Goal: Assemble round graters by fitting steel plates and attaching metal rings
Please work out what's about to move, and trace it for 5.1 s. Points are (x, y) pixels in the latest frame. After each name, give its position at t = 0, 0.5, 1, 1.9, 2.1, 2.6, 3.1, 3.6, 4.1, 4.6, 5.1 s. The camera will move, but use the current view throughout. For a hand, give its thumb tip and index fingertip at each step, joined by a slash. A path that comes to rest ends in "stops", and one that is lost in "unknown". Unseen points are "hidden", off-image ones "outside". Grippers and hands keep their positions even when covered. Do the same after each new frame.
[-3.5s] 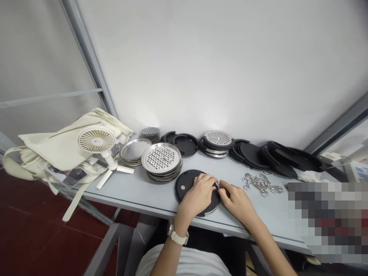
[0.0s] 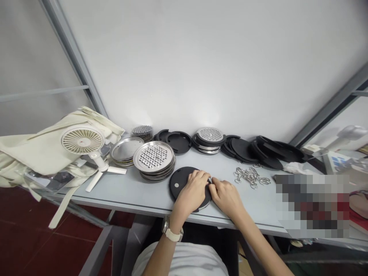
left hand: (207, 183)/(215, 181) (208, 183)/(214, 180) (207, 183)/(217, 174) (207, 182)/(217, 177) (207, 183)/(217, 176) (206, 182)/(220, 175) (206, 182)/(217, 174) (206, 182)/(215, 175) (206, 181)/(215, 177) stops

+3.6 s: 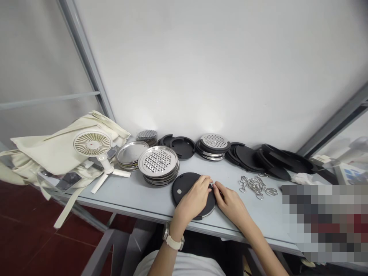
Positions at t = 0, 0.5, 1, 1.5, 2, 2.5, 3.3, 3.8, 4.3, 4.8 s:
right hand: (214, 187)/(212, 192) (214, 189)/(216, 197) (214, 188)/(218, 197) (214, 189)/(218, 197) (214, 189)/(219, 198) (215, 189)/(220, 197) (214, 188)/(217, 199) (214, 188)/(214, 196) (215, 188)/(214, 197) (217, 190)/(216, 199)

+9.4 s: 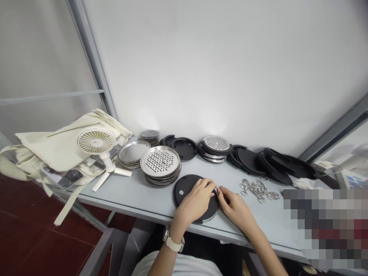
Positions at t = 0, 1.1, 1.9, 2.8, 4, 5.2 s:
right hand: (217, 191)/(223, 202) (217, 191)/(216, 196) (217, 191)/(220, 199) (218, 192)/(218, 200) (217, 192)/(222, 200) (218, 192)/(217, 198)

